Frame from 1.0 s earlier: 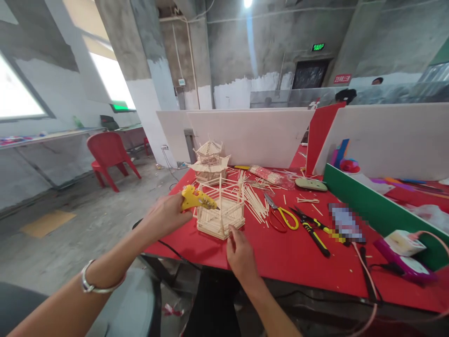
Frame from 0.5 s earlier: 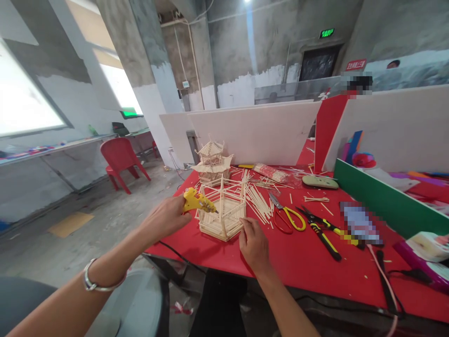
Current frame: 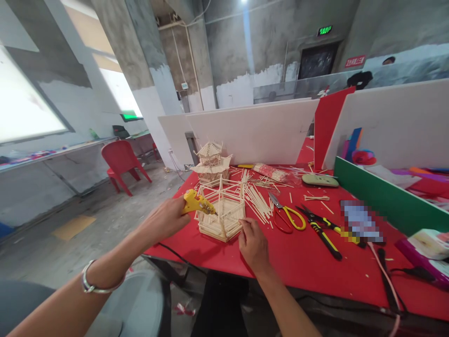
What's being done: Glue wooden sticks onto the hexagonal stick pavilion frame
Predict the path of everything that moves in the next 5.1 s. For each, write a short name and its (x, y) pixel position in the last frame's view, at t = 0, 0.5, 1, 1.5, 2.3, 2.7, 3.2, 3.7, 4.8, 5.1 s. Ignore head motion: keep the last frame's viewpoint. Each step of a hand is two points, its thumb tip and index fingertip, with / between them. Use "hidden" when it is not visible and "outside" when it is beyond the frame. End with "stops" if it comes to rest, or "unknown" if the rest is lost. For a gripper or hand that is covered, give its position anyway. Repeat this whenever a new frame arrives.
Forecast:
yellow hot glue gun: (196, 202) (195, 202) (202, 200) (206, 201) (199, 200) (193, 198) (180, 200) (171, 205) (187, 204) (192, 205)
hexagonal stick pavilion frame: (222, 214) (221, 214) (222, 214) (222, 214) (221, 213) (222, 213) (220, 219) (217, 223) (225, 215) (226, 214)
left hand: (184, 214)/(183, 216) (184, 213)/(182, 216) (189, 211)/(191, 212) (189, 210)/(192, 210) (184, 210)/(184, 209) (190, 210)/(181, 209) (183, 211)/(169, 215) (178, 216)/(163, 224) (184, 217)/(175, 220) (185, 218)/(178, 221)
right hand: (245, 231)/(238, 220) (245, 232)/(238, 221) (245, 232)/(238, 221) (245, 231)/(238, 222) (245, 232)/(238, 222) (247, 224)/(248, 210) (238, 234)/(238, 229) (223, 250)/(225, 245) (225, 240)/(222, 230) (225, 240)/(221, 233)

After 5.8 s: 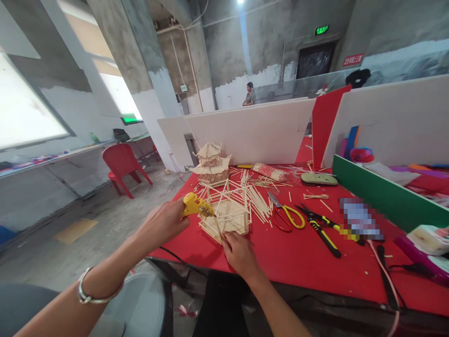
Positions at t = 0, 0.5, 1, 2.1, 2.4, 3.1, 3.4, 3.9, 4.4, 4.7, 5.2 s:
yellow hot glue gun: (195, 205) (193, 205) (191, 206) (192, 206) (191, 206) (196, 205) (196, 206) (177, 204) (167, 220) (164, 227) (222, 225)
left hand: (183, 218)/(183, 219) (180, 216)/(178, 219) (179, 218)/(178, 220) (180, 219)/(178, 219) (180, 217)/(179, 218) (186, 216)/(184, 216) (185, 218)/(184, 216) (189, 213)/(178, 219) (190, 228)/(190, 224) (188, 238)/(187, 234) (195, 237)/(192, 236)
right hand: (225, 240)/(220, 235) (225, 240)/(220, 235) (225, 240)/(220, 236) (226, 240)/(220, 236) (226, 241)/(220, 237) (226, 241)/(220, 237) (226, 241)/(220, 237) (228, 242)/(221, 237) (191, 245)/(189, 224) (191, 246)/(187, 233) (236, 242)/(239, 230)

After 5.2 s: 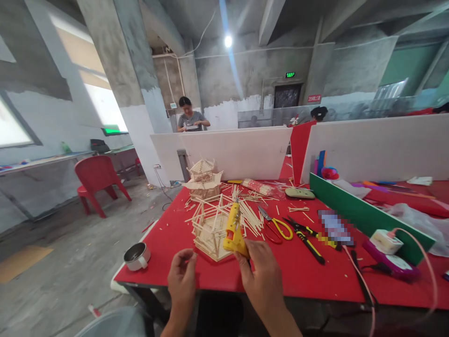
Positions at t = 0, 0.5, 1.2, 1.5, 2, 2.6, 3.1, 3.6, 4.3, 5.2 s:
yellow hot glue gun: (234, 233) (273, 240) (269, 253) (272, 254) (264, 257) stops
left hand: (194, 254)/(190, 254) (198, 242)/(194, 241) (197, 244)/(193, 244) (197, 245)/(193, 245) (198, 245)/(195, 245) (194, 246)/(192, 245) (189, 238)/(189, 230) (191, 201)/(194, 200) (209, 203)/(213, 203) (225, 170)/(223, 170)
right hand: (239, 253)/(240, 242) (283, 260)/(283, 251) (289, 266)/(283, 255) (294, 266)/(286, 254) (287, 261)/(277, 253) (292, 268)/(281, 252) (245, 236)/(244, 224) (231, 195)/(230, 197) (228, 201)/(225, 202) unknown

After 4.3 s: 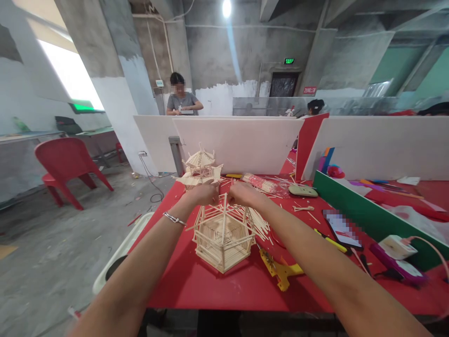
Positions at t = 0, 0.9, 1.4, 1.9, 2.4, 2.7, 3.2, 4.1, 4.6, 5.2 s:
yellow hot glue gun: (278, 270) (278, 270) (278, 270) (278, 270) (282, 274) (294, 273) (277, 265) (287, 241) (282, 221) (292, 224)
left hand: (212, 205)/(217, 205) (243, 170)/(238, 169) (250, 177)/(248, 185) (279, 308)/(283, 327) (266, 312)/(262, 325) (262, 302)/(260, 295) (255, 287)/(251, 300) (238, 278)/(235, 296) (232, 278)/(228, 284) (268, 280)/(264, 281)

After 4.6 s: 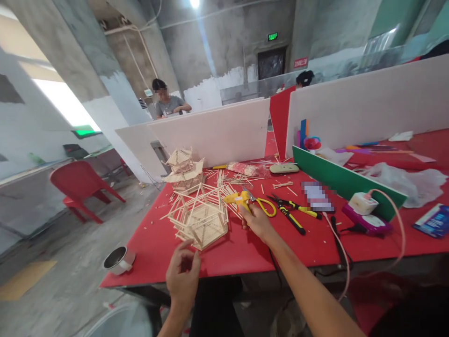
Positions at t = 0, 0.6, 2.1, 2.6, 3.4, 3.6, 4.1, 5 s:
yellow hot glue gun: (241, 199) (245, 200) (212, 229) (171, 213) (165, 208) (163, 210) (166, 217) (172, 211)
left hand: (197, 253)/(194, 258) (231, 250)/(230, 252) (178, 240)/(179, 236) (171, 241)/(174, 239) (175, 236)/(174, 229) (176, 236)/(175, 228) stops
right hand: (239, 206)/(242, 214) (250, 208)/(253, 219) (214, 244)/(220, 250) (176, 218)/(187, 217) (167, 212)/(176, 209) (166, 216)/(171, 209) (173, 225)/(175, 211) (177, 218)/(183, 207)

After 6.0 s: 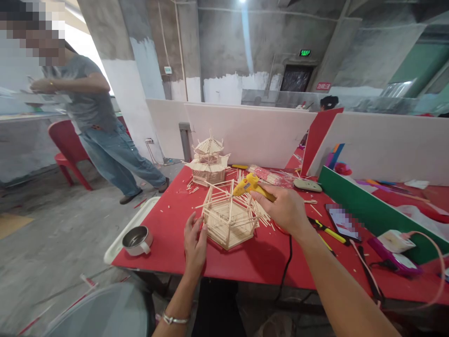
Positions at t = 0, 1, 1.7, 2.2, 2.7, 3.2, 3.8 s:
yellow hot glue gun: (248, 185) (273, 221) (246, 246) (241, 223) (239, 226) (241, 222) (247, 217)
right hand: (253, 194)/(254, 186) (289, 228)/(282, 217) (248, 250)/(247, 250) (245, 228)/(235, 229) (242, 227)/(234, 230) (245, 227)/(236, 229) (248, 224)/(247, 230)

